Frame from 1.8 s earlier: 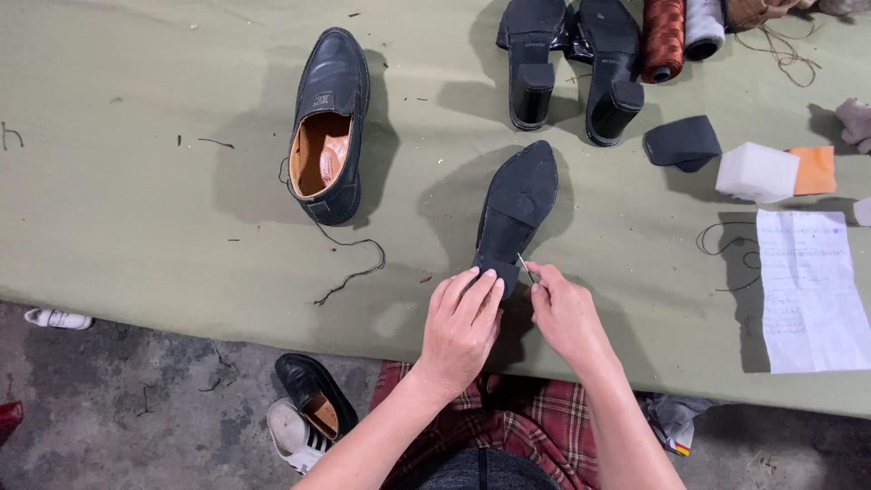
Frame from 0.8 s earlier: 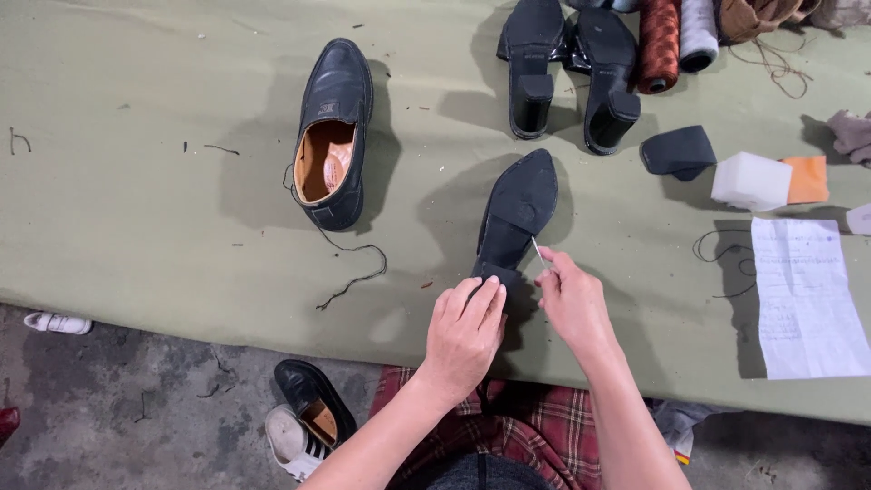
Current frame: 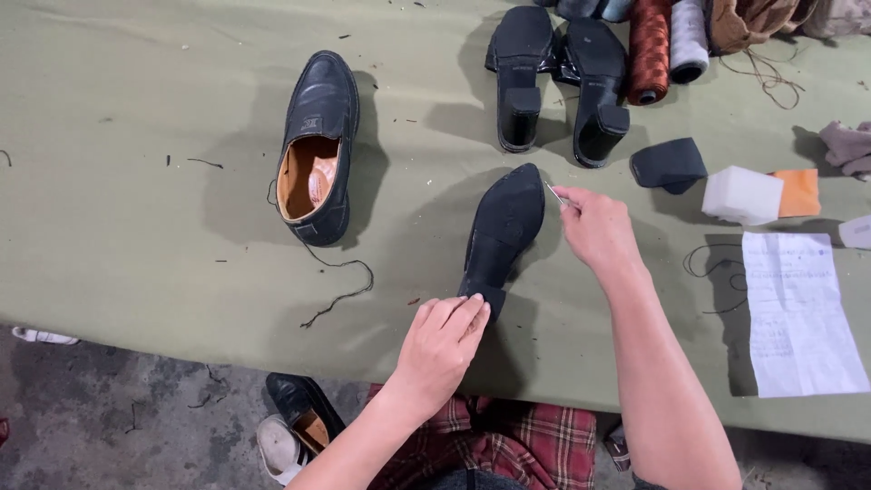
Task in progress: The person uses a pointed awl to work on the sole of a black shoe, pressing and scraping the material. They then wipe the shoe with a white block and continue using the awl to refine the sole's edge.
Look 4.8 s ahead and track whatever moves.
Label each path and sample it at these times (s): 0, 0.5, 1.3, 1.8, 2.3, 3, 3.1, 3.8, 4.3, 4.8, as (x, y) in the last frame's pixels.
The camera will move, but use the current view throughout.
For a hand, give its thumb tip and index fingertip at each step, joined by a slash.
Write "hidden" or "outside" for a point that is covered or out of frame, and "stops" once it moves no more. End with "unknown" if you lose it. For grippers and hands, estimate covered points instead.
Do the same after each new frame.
black pointed-toe heeled shoe: (499, 245) (499, 241) (499, 242) (499, 242) (506, 230) stops
awl with wooden handle: (570, 206) (562, 198) (559, 213) (568, 216) (552, 194) (525, 220) (526, 220) (549, 208) (567, 206) (587, 198)
left hand: (473, 311)/(484, 308) (460, 301)/(471, 299) (460, 301)/(473, 302) (464, 303)/(477, 302) (512, 300)/(505, 310) (515, 301)/(508, 315) (515, 301)/(508, 318) (516, 300)/(510, 310) stops
right hand: (576, 208)/(556, 194) (572, 201)/(549, 190) (567, 214)/(547, 202) (576, 220)/(558, 203) (526, 216)/(553, 190) (510, 216)/(515, 213) (510, 214)/(516, 213) (531, 200)/(532, 216) (543, 190)/(541, 203) (562, 179)/(560, 195)

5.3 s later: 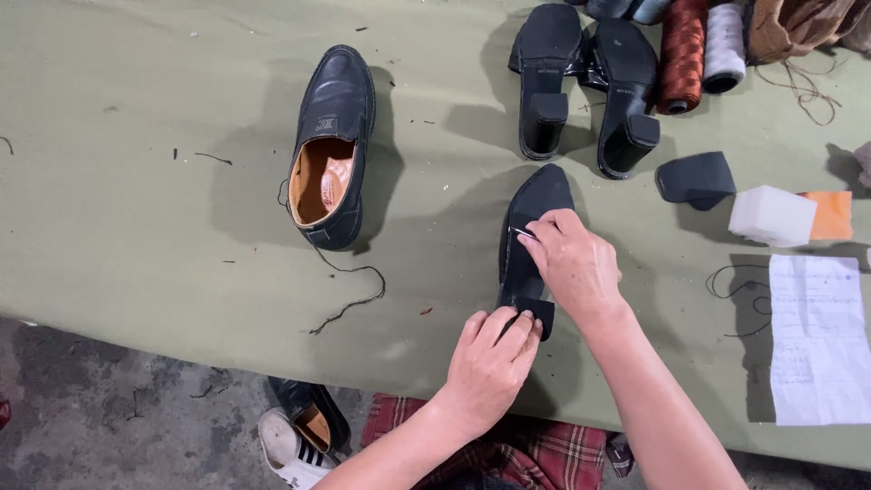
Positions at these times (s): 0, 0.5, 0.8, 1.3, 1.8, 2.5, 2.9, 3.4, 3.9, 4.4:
black pointed-toe heeled shoe: (527, 252) (524, 257) (520, 257) (506, 269) (515, 262) (514, 259) (518, 258) (518, 259) (521, 256) (528, 256)
awl with wooden handle: (542, 242) (540, 251) (538, 254) (585, 259) (622, 255) (643, 235) (632, 193) (609, 187) (569, 203) (571, 184)
left hand: (534, 321)/(531, 330) (529, 323)/(533, 328) (530, 321)/(531, 328) (516, 334)/(508, 350) (521, 325)/(521, 336) (523, 335)/(521, 330) (520, 341)/(521, 354) (528, 349)/(524, 354) (524, 335)/(525, 343) (531, 339)/(534, 330)
right hand: (525, 233)/(536, 234) (531, 237)/(538, 246) (532, 237)/(539, 250) (599, 199)/(568, 215) (616, 216)/(613, 216) (615, 233)/(631, 239) (609, 200)/(625, 183) (595, 188)/(603, 184) (562, 198)/(570, 192) (564, 177)/(565, 177)

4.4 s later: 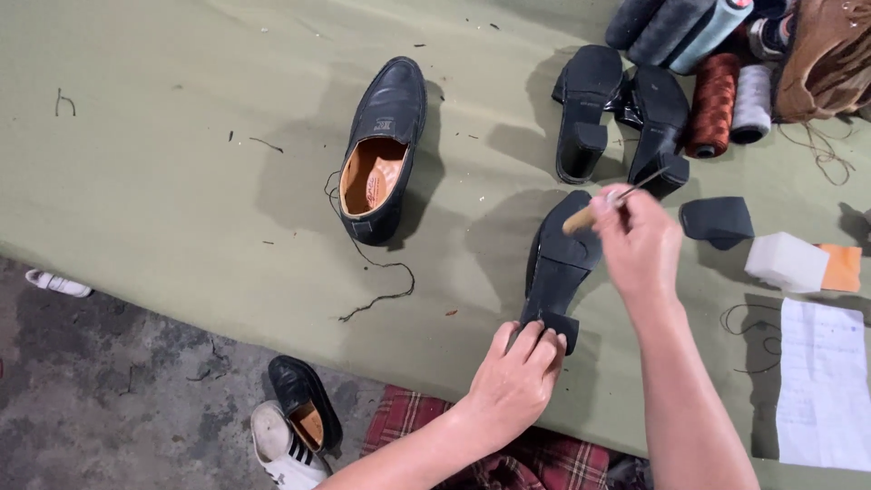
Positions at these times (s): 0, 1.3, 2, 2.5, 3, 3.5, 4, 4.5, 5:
awl with wooden handle: (604, 207) (591, 173) (624, 193) (616, 213) (582, 239) (677, 256) (630, 255) (634, 253) (573, 240)
left hand: (555, 346)/(559, 338) (555, 350)/(565, 340) (561, 345)/(558, 347) (552, 353)/(560, 343) (544, 358)/(561, 351) (547, 356)/(565, 352) (549, 346)/(561, 345) (485, 315)/(473, 281) (568, 380)/(571, 355)
right hand: (599, 199)/(598, 200) (585, 173)/(585, 172) (623, 183)/(618, 190) (627, 201)/(627, 188) (579, 237)/(577, 221) (680, 248)/(690, 249) (622, 240)/(623, 243) (634, 248)/(643, 241) (569, 240)/(571, 227)

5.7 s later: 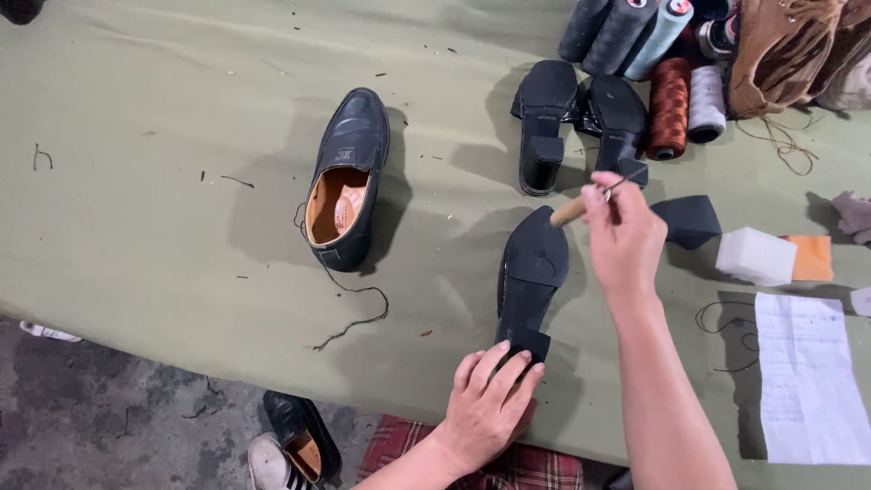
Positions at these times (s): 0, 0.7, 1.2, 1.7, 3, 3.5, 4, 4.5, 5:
awl with wooden handle: (592, 200) (619, 227) (571, 252) (569, 244) (630, 295) (632, 239) (607, 282) (606, 288) (596, 305)
left hand: (525, 387)/(540, 368) (531, 388)/(534, 367) (523, 379)/(532, 365) (524, 364)/(532, 354) (525, 364)/(530, 348) (524, 349)/(515, 318) (531, 303)/(533, 246) (527, 291)/(532, 251) (532, 333)/(532, 275)
right hand: (591, 191)/(593, 181) (625, 224)/(625, 220) (561, 258)/(568, 235) (565, 249)/(570, 230) (618, 297)/(642, 267) (619, 243)/(634, 219) (589, 284)/(600, 264) (586, 299)/(596, 280) (641, 281)/(669, 262)

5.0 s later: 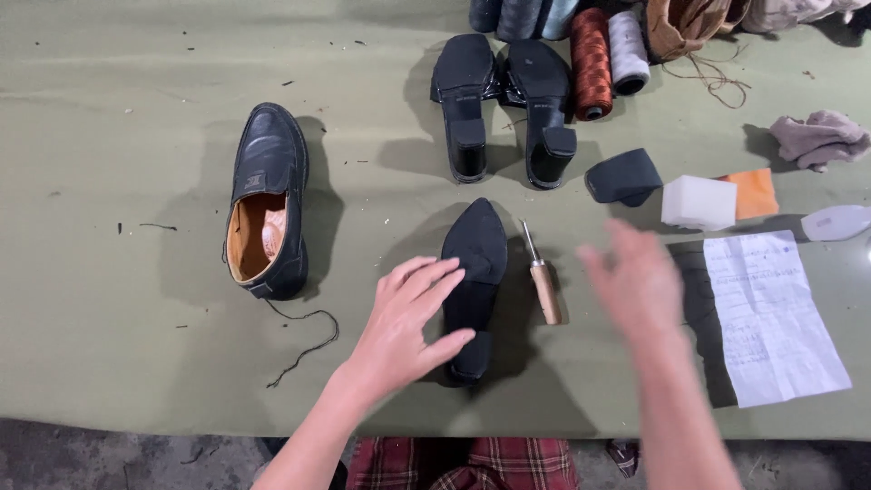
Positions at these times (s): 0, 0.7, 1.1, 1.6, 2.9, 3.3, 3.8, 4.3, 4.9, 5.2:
white foam block: (698, 203) (703, 192) (480, 207) (514, 244) (512, 265) (496, 230) (488, 203) (548, 252) (512, 225) (509, 280)
left hand: (471, 336)/(462, 275) (459, 285)/(469, 265) (467, 281)/(475, 271) (471, 277)/(471, 272) (460, 293)/(472, 272) (478, 302)/(491, 288) (479, 302)/(485, 280) (475, 273)/(487, 251) (454, 278)/(465, 250) (452, 282)/(461, 249)
right hand: (588, 251)/(613, 226) (695, 207)/(717, 179) (488, 228)/(477, 194) (529, 263)/(508, 241) (517, 293)/(507, 254) (505, 254)/(484, 222) (492, 219)/(483, 188) (571, 249)/(568, 225) (519, 228)/(530, 203) (517, 286)/(529, 259)

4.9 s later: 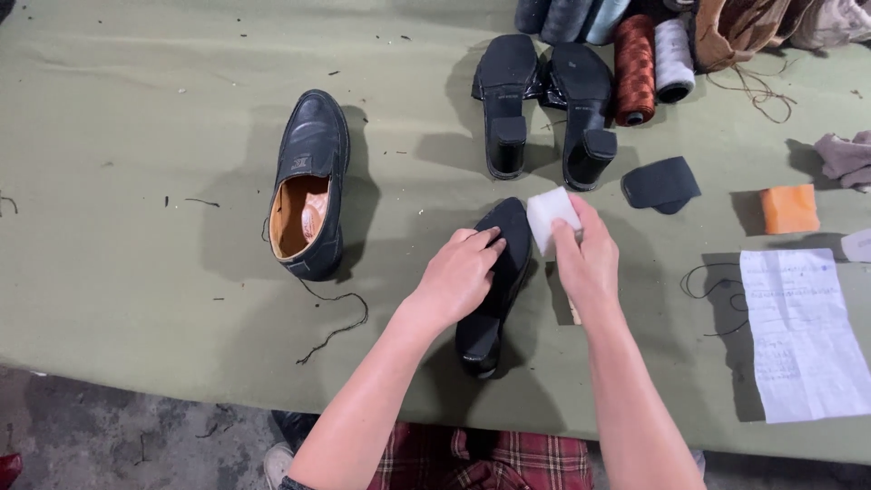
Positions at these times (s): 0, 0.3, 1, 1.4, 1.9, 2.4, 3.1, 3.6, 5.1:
white foam block: (553, 219) (546, 273) (515, 317) (529, 297) (563, 302) (505, 280) (480, 273) (473, 284) (449, 300)
left hand: (486, 270)/(499, 244) (484, 274)/(495, 242) (483, 274)/(494, 244) (484, 272)/(496, 244) (454, 337)/(458, 294) (472, 367)/(466, 351) (488, 359)/(489, 361) (492, 361)/(489, 367) (502, 394)/(504, 357)
right hand: (559, 223)/(570, 200) (553, 280)/(566, 255) (522, 324)/(525, 294) (532, 308)/(547, 279) (571, 315)/(582, 276) (524, 308)/(510, 265) (504, 292)/(475, 268) (496, 293)/(469, 287) (462, 280)/(455, 286)

